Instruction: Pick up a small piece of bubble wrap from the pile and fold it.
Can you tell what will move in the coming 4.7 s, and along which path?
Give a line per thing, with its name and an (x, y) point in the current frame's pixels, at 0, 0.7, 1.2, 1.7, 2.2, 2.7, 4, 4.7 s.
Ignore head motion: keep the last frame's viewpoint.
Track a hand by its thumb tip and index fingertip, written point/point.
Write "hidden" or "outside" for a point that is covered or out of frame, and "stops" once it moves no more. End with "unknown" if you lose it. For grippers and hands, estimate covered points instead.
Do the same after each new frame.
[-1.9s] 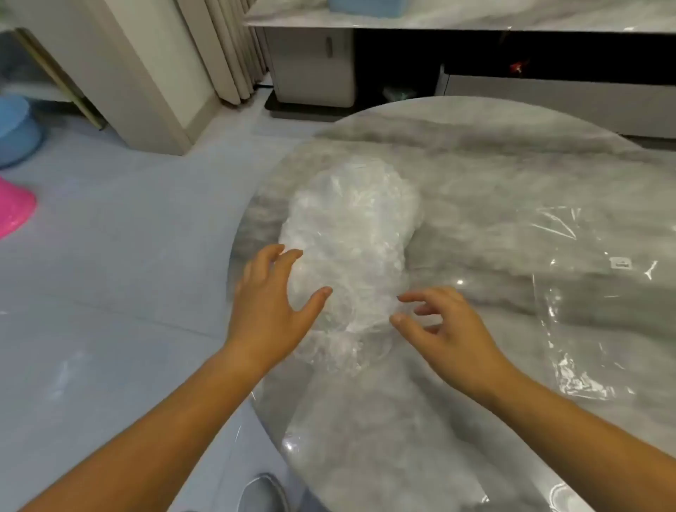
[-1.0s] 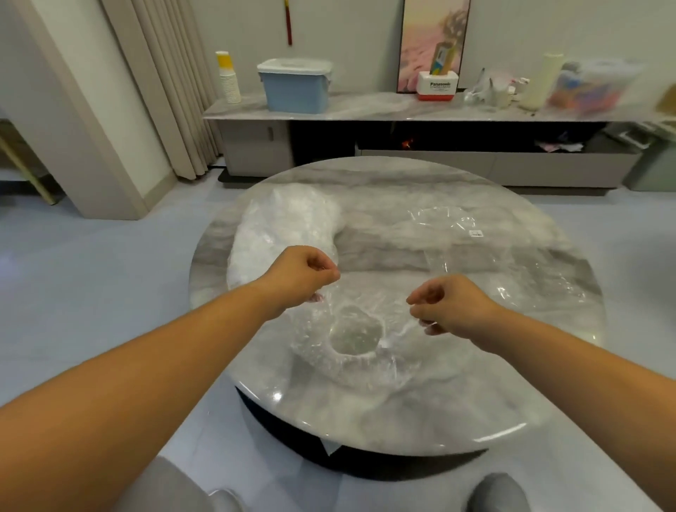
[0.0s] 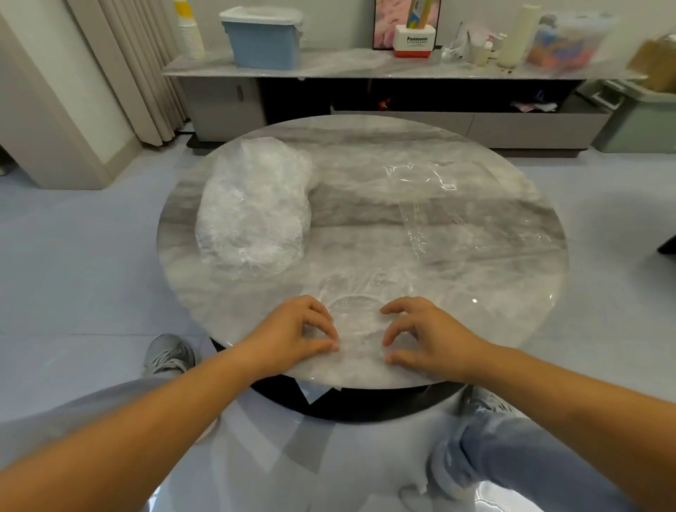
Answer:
small clear plastic wrap piece: (359, 315) (352, 296) (354, 298) (358, 304) (365, 304) (367, 312) (332, 326) (348, 318)
left hand: (340, 346)/(340, 343) (334, 297)/(315, 287) (334, 302)/(322, 276) (342, 305)/(334, 272) (356, 300)/(339, 264) (357, 307)/(346, 283) (329, 311)/(295, 315) (334, 280)/(342, 299)
right hand: (382, 360)/(382, 349) (382, 297)/(386, 293) (378, 299)/(389, 287) (356, 281)/(366, 263) (366, 305)/(369, 265) (371, 289)/(376, 287) (350, 357)/(345, 341) (362, 350)/(352, 340)

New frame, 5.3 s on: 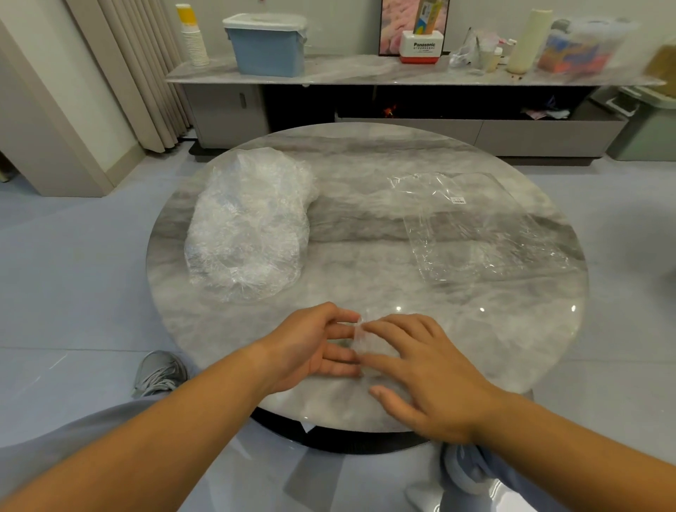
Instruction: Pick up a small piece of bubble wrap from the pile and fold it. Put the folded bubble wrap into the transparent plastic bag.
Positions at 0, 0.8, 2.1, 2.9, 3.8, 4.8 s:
small clear plastic wrap piece: (362, 343) (385, 341) (377, 347) (361, 337) (491, 220) (504, 259)
transparent plastic bag: (477, 227) (477, 227) (477, 227) (477, 227) (477, 227) (502, 226)
left hand: (346, 316)/(361, 322) (392, 329)/(373, 302) (375, 347)/(383, 339) (367, 326)/(373, 327) (481, 259)/(455, 284) (492, 290)/(481, 278)
right hand: (372, 387)/(359, 362) (394, 364)/(390, 334) (380, 310)/(381, 304) (379, 338)/(366, 322) (526, 205)/(505, 219) (548, 249)/(523, 258)

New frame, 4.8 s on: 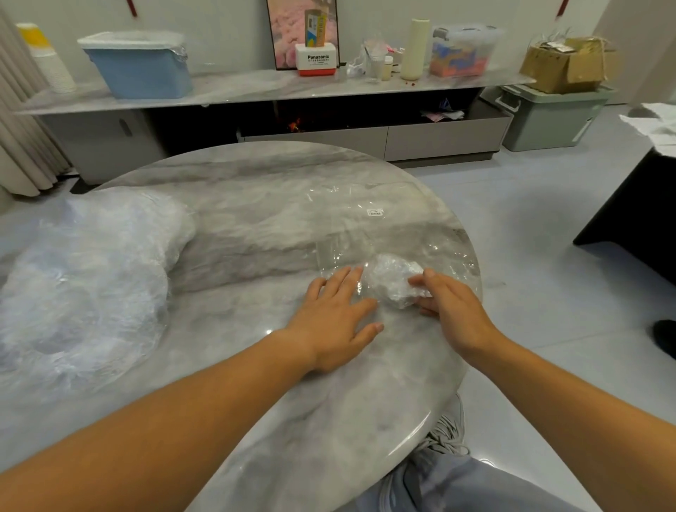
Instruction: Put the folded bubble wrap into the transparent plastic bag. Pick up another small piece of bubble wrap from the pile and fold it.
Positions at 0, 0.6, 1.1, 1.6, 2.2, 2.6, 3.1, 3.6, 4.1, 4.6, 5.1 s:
small clear plastic wrap piece: (395, 279) (387, 278) (378, 309) (393, 256) (411, 248) (394, 237) stops
small clear plastic wrap piece: hidden hidden hidden hidden hidden hidden hidden hidden (67, 331) (138, 364) (165, 345)
transparent plastic bag: (386, 245) (374, 253) (375, 257) (368, 258) (370, 261) (361, 258) (357, 242) stops
left hand: (379, 322)/(374, 306) (355, 323)/(350, 296) (360, 303)/(348, 268) (360, 333)/(353, 286) (353, 343)/(346, 304) (347, 337)/(333, 293) (228, 336)/(222, 306) (21, 354)/(30, 336) (15, 360)/(0, 325) (72, 363)/(66, 364) (56, 340)/(84, 341)
right hand: (426, 268)/(406, 280) (423, 269)/(397, 283) (420, 266)/(387, 309) (436, 229)/(392, 259) (452, 229)/(417, 246) (420, 248)/(415, 275) (316, 287)/(316, 308) (90, 322)/(108, 325) (105, 290)/(111, 311) (183, 328)/(184, 344) (232, 310)/(260, 334)

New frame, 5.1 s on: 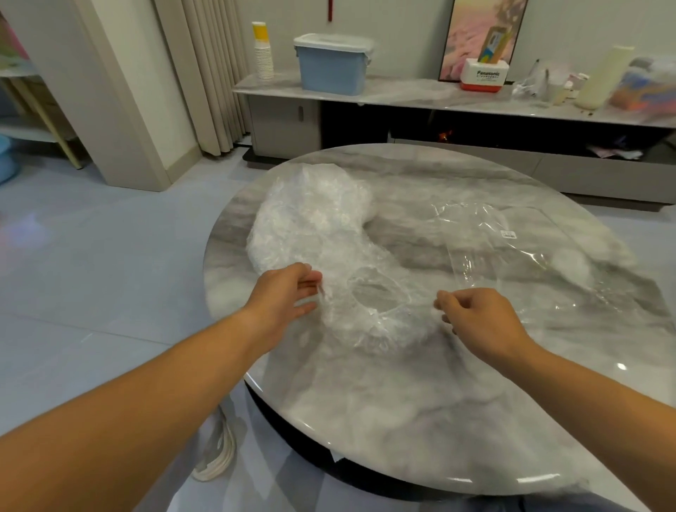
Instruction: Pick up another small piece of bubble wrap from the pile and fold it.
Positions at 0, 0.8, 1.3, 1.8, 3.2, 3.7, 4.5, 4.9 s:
small clear plastic wrap piece: (378, 301) (405, 348) (405, 360) (403, 351) (405, 359) (399, 354) (409, 378) (407, 379)
left hand: (310, 271)/(323, 278) (341, 275)/(355, 291) (303, 218)/(312, 225) (340, 279)/(331, 251) (377, 351)/(370, 356) (378, 342)/(370, 345) (398, 373)/(376, 308) (399, 367)/(372, 300)
right hand: (440, 289)/(449, 318) (462, 337)/(470, 372) (461, 325)/(462, 370) (454, 329)/(462, 358) (424, 370)/(438, 371) (424, 361)/(427, 353) (416, 341)/(420, 323) (420, 357)/(421, 354)

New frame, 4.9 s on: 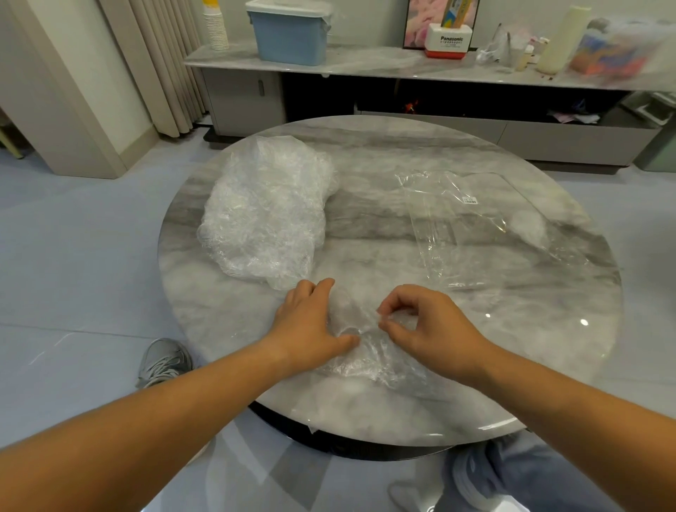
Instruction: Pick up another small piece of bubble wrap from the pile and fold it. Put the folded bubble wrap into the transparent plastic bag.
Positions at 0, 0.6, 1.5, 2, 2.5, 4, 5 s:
small clear plastic wrap piece: (370, 346) (357, 360) (350, 346) (362, 348) (375, 348) (403, 360) (406, 320)
left hand: (362, 335)/(334, 273) (363, 345)/(333, 323) (339, 342)/(326, 329) (363, 325)/(357, 326) (356, 321)/(375, 322) (404, 367)/(410, 355) (404, 316)/(408, 306)
right hand: (381, 324)/(381, 321) (377, 403)/(370, 377) (370, 393)/(364, 361) (364, 404)/(347, 366) (391, 396)/(372, 368) (408, 324)/(410, 306) (434, 302)/(411, 322)

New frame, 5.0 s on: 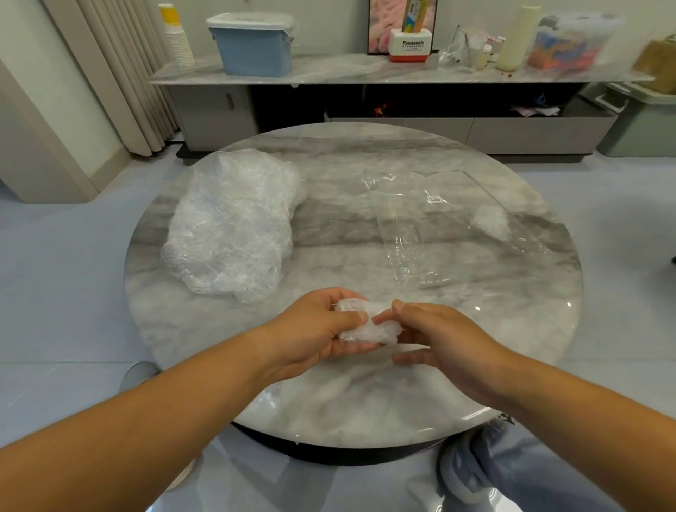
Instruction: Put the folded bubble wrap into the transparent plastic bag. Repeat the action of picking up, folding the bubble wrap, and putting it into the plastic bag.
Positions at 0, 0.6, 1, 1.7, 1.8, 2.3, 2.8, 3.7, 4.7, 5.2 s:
small clear plastic wrap piece: (368, 322) (477, 230) (465, 244) (468, 277) (470, 277) (470, 281) (469, 289) (494, 242) (479, 229) (485, 227)
transparent plastic bag: (449, 227) (449, 227) (446, 222) (467, 230) (464, 230) (473, 231) (469, 231) (447, 235) (434, 239) (437, 234)
left hand: (366, 319)/(370, 309) (448, 273)/(445, 284) (455, 295)/(445, 295) (450, 297)/(436, 265) (450, 299)/(437, 276) (450, 299)/(436, 270) (453, 304)/(445, 273) (465, 313)/(450, 263) (456, 314)/(443, 273) (412, 288)/(400, 278)
right hand: (392, 302)/(372, 324) (517, 209)/(488, 231) (492, 224)/(489, 251) (505, 242)/(480, 276) (506, 242)/(479, 276) (505, 244)/(478, 279) (511, 248)/(475, 287) (545, 227)/(500, 247) (540, 215)/(490, 238) (480, 246)/(469, 260)

